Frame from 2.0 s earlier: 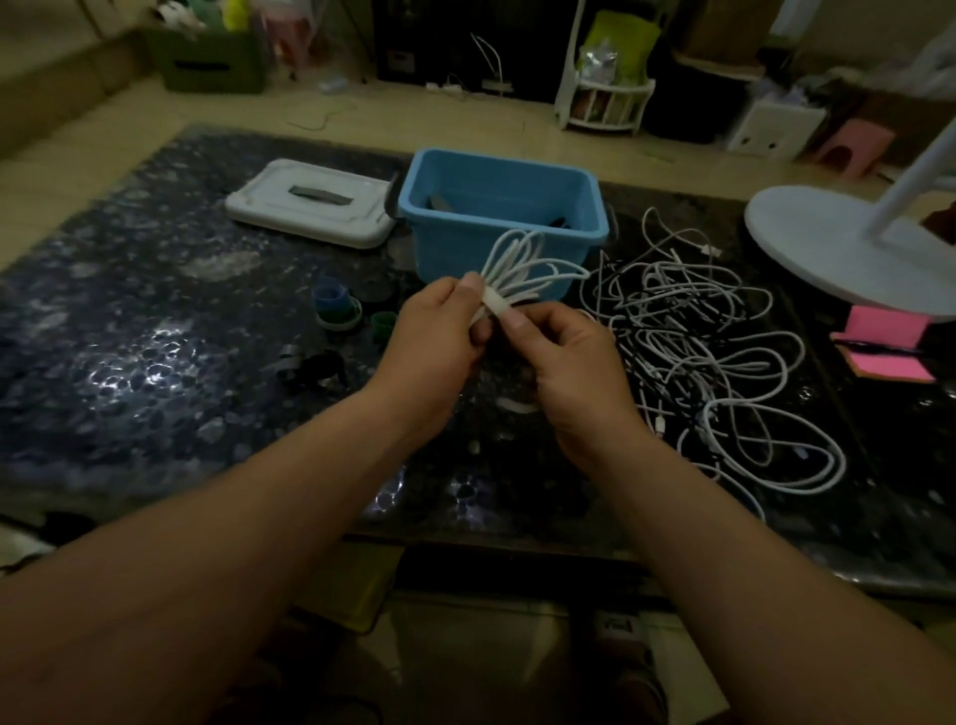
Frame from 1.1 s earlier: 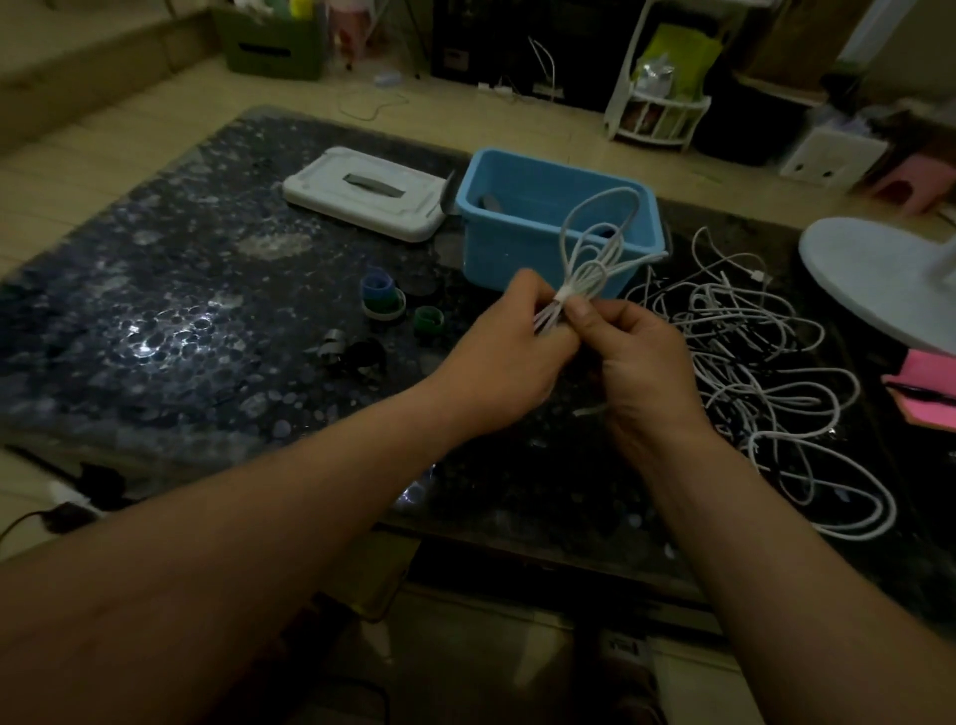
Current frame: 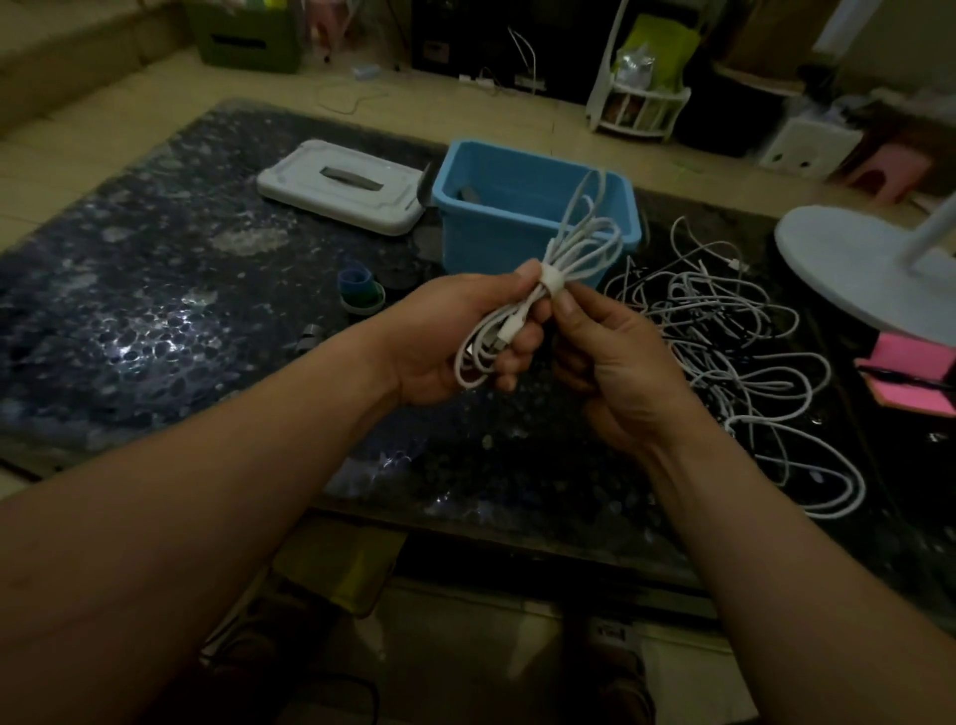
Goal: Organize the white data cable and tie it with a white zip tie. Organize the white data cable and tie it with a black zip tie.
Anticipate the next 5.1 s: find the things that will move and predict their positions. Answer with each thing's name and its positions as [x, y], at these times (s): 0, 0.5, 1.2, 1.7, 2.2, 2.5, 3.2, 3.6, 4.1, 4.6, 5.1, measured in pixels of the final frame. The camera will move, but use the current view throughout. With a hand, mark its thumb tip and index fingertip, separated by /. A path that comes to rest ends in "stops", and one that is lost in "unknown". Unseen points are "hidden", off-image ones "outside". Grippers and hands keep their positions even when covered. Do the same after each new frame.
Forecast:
white data cable: [550, 281] [542, 292] [559, 279] [547, 287] [508, 285] [483, 313] [523, 318] stops
white cable tie strap: [551, 278] [537, 297] [556, 278] [547, 289] [531, 296] [493, 314] [506, 315] stops
long white data cable: [751, 401] [751, 401] [751, 401] [751, 401] [751, 401] [751, 401] [751, 401] [751, 401] [764, 363] [608, 399] [551, 428]
left hand: [537, 271]/[549, 323] [540, 345]/[529, 318] [545, 282]/[566, 342] [533, 300]/[550, 330] [479, 293]/[478, 314] [414, 266]/[404, 261] [517, 303]/[510, 302] [617, 436]/[618, 435] [601, 407]/[597, 410] [564, 394]/[574, 376] [520, 299]/[527, 335]
right hand: [553, 300]/[534, 304] [537, 303]/[522, 323] [556, 279]/[532, 314] [558, 285]/[523, 287] [534, 310]/[526, 282] [520, 328]/[514, 315] [605, 322]/[599, 311] [673, 447]/[666, 442] [680, 408]/[671, 399] [590, 294]/[598, 295] [629, 280]/[580, 294]

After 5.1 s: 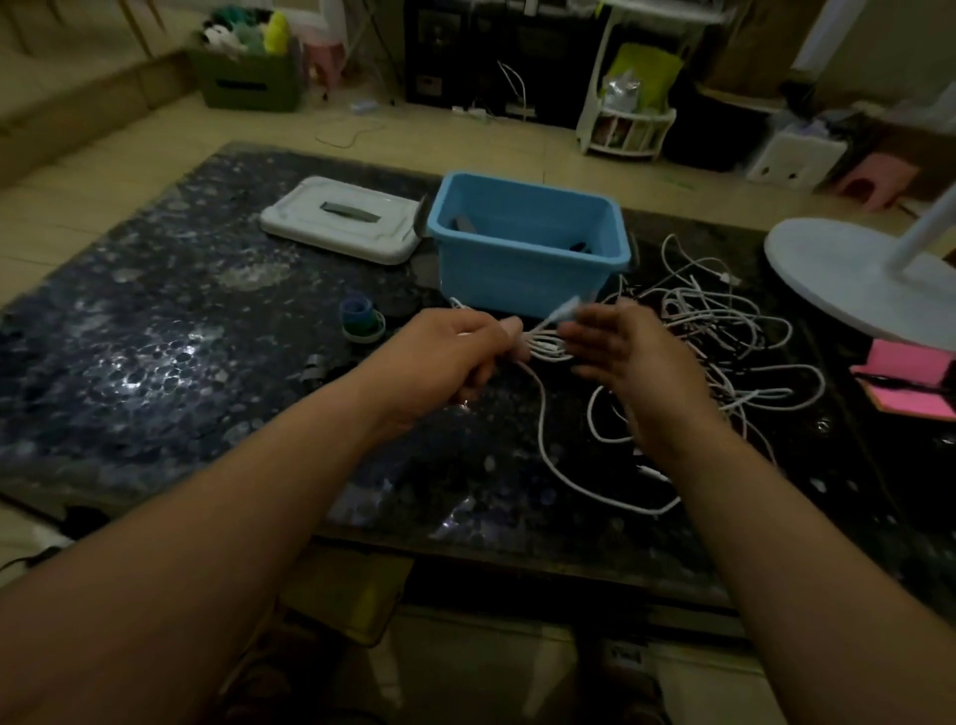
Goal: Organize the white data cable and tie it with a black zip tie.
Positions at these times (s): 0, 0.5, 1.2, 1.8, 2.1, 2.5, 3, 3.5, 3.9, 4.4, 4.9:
long white data cable: [550, 448] [567, 448] [552, 396] [520, 340] [519, 335] [448, 368] [508, 378] [534, 365] [499, 321] [489, 325] [396, 320]
left hand: [515, 324]/[523, 358] [518, 325]/[500, 307] [480, 319]/[487, 349] [538, 328]/[533, 359] [528, 339]/[544, 374] [390, 255]/[399, 280] [512, 324]/[520, 375] [545, 378]/[533, 412] [504, 315]/[499, 355] [522, 334]/[529, 364] [398, 266]/[417, 290]
right hand: [619, 301]/[572, 316] [528, 361]/[522, 379] [528, 352]/[513, 385] [504, 372]/[489, 407] [499, 379]/[499, 399] [531, 417]/[544, 453] [551, 352]/[564, 386] [563, 337]/[556, 337] [556, 358]/[544, 371] [500, 386]/[480, 360] [515, 410]/[534, 418]

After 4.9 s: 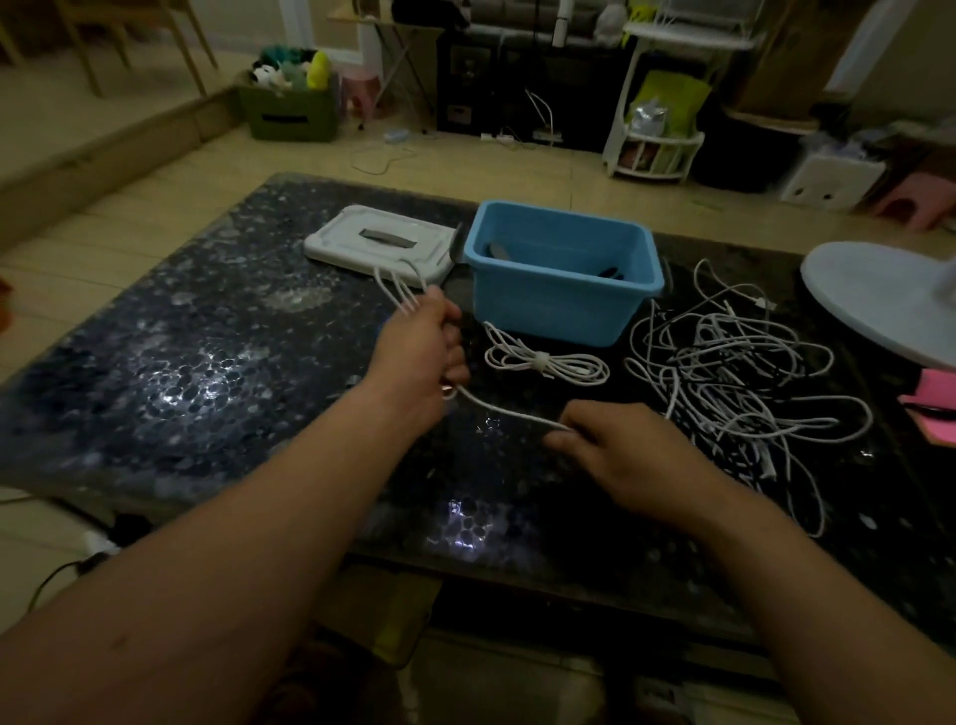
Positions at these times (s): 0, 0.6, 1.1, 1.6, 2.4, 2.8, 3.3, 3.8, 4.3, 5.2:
long white data cable: [436, 344] [563, 393] [531, 357] [501, 356] [570, 389] [562, 381] [557, 374] [554, 384] [520, 355] [563, 368]
left hand: [437, 292]/[456, 316] [583, 403]/[575, 434] [549, 341]/[534, 399] [515, 350]/[543, 378] [601, 381]/[587, 419] [585, 386]/[563, 421] [615, 397]/[605, 378] [602, 420]/[614, 396] [535, 324]/[550, 388] [611, 367]/[593, 398]
right hand: [549, 434]/[568, 443] [599, 371]/[619, 383] [596, 359]/[598, 372] [535, 402]/[546, 386] [639, 343]/[641, 360] [651, 309]/[636, 341] [603, 352]/[606, 363] [574, 362]/[548, 365] [593, 340]/[576, 328] [608, 348]/[622, 363]

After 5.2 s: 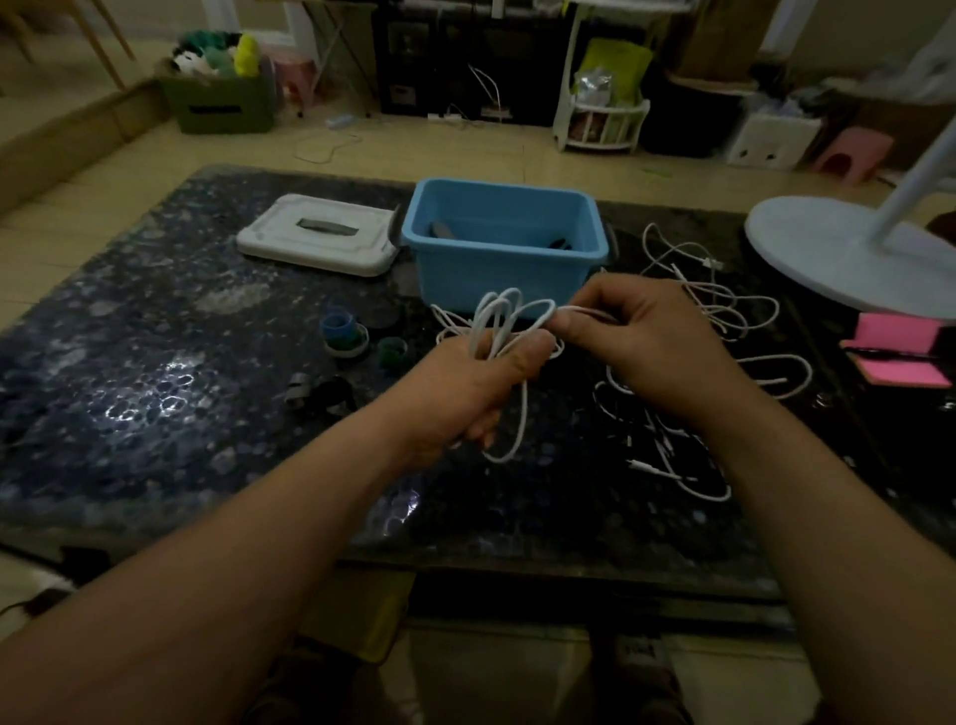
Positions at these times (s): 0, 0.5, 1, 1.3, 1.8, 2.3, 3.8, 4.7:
long white data cable: [505, 344] [500, 361] [515, 344] [516, 346] [464, 302] [322, 266] [496, 358] [495, 354]
left hand: [550, 338]/[539, 372] [524, 359]/[548, 381] [573, 378]/[543, 337] [555, 361]/[533, 343] [487, 302]/[505, 324] [341, 247]/[357, 268] [519, 331]/[539, 368] [542, 332]/[548, 354]
right hand: [549, 319]/[565, 334] [530, 335]/[565, 355] [550, 301]/[519, 308] [538, 317]/[508, 322] [582, 263]/[508, 320] [592, 338]/[599, 349] [570, 302]/[590, 321] [520, 371]/[519, 367]

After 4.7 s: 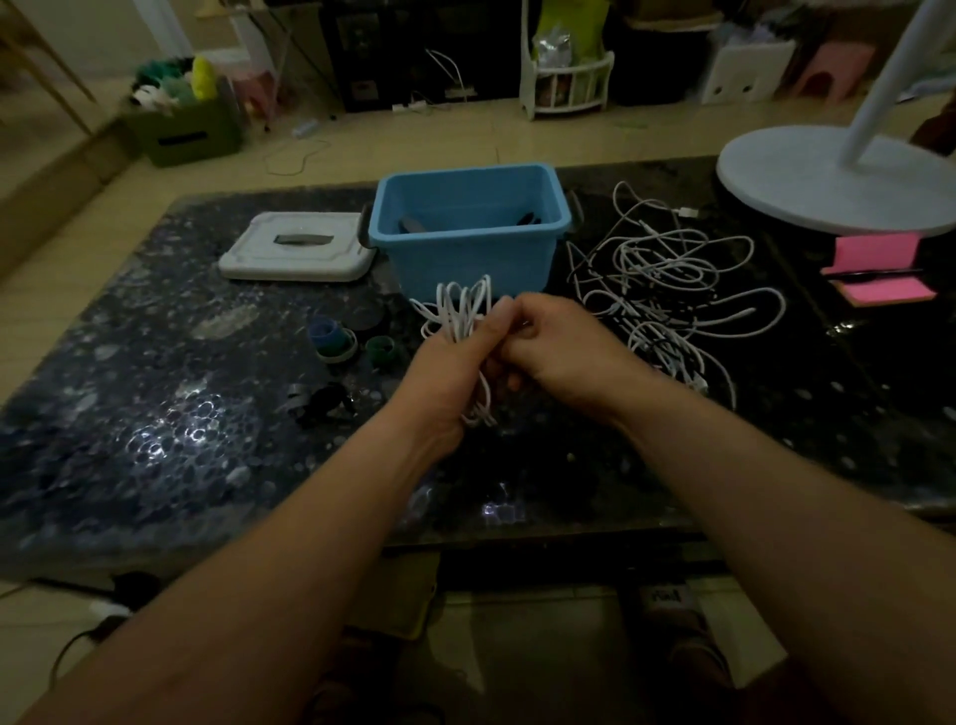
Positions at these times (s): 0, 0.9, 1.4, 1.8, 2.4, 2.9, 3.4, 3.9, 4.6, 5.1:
long white data cable: [469, 336] [499, 315] [403, 295] [503, 348] [513, 349] [487, 370] [411, 367] [189, 317] [239, 321] [312, 344]
black cable tie strap: [327, 402] [327, 402] [327, 402] [327, 402] [327, 402] [327, 402] [327, 402] [330, 404] [342, 383] [375, 355]
left hand: [509, 308]/[521, 329] [517, 324]/[536, 304] [420, 280]/[427, 306] [519, 351]/[527, 374] [541, 365]/[544, 385] [514, 380]/[521, 408] [418, 370]/[413, 411] [199, 298]/[243, 337] [269, 316]/[284, 344] [335, 370]/[338, 371]
right hand: [496, 349]/[494, 345] [472, 290]/[477, 309] [503, 377]/[513, 395] [522, 349]/[530, 348] [483, 314]/[484, 311] [461, 277]/[479, 338] [393, 270]/[398, 326] [326, 428]/[324, 401] [336, 383]/[348, 389] [373, 354]/[373, 373]

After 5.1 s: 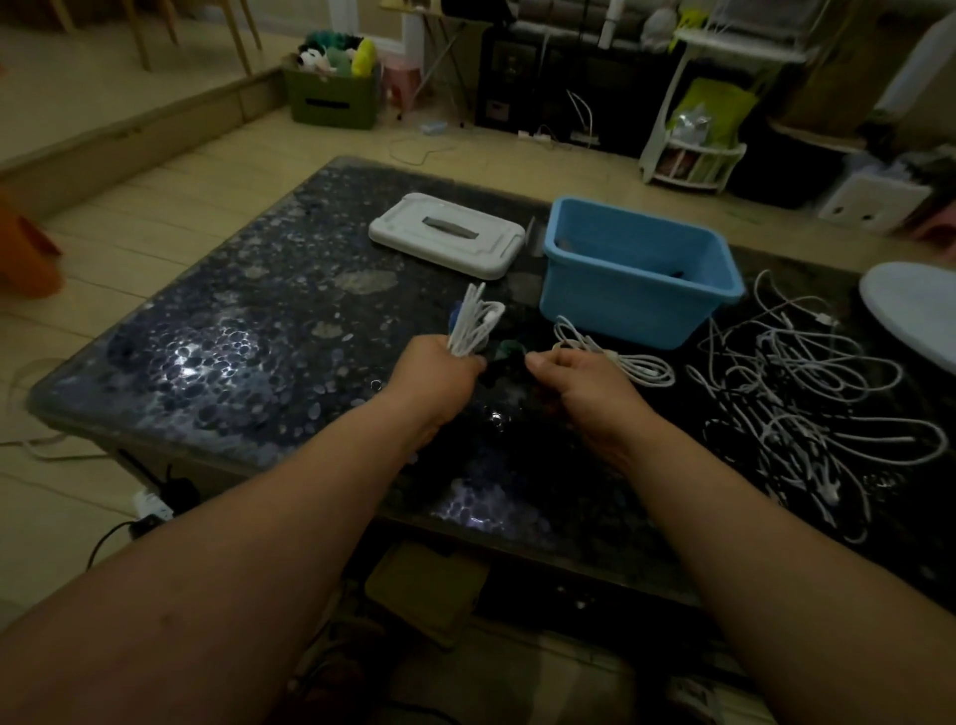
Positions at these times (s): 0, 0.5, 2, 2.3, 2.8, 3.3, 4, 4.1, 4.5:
long white data cable: [469, 329] [470, 336] [641, 349] [594, 335] [634, 353] [639, 344] [648, 319] [659, 318] [658, 325]
black cable tie strap: [523, 359] [601, 350] [641, 393] [622, 391] [617, 362] [629, 352] [632, 327] [639, 324] [644, 328]
left hand: [480, 360]/[484, 361] [463, 358]/[455, 375] [634, 368]/[626, 381] [606, 358]/[606, 379] [625, 406]/[638, 410] [618, 344]/[645, 367] [626, 316]/[660, 330] [642, 314]/[681, 332] [649, 312]/[683, 351]
right hand: [525, 357]/[517, 375] [613, 342]/[600, 356] [648, 373]/[612, 383] [643, 394]/[637, 404] [637, 363]/[635, 393] [636, 353]/[634, 375] [654, 341]/[624, 334] [661, 342]/[634, 334] [660, 347]/[644, 349]

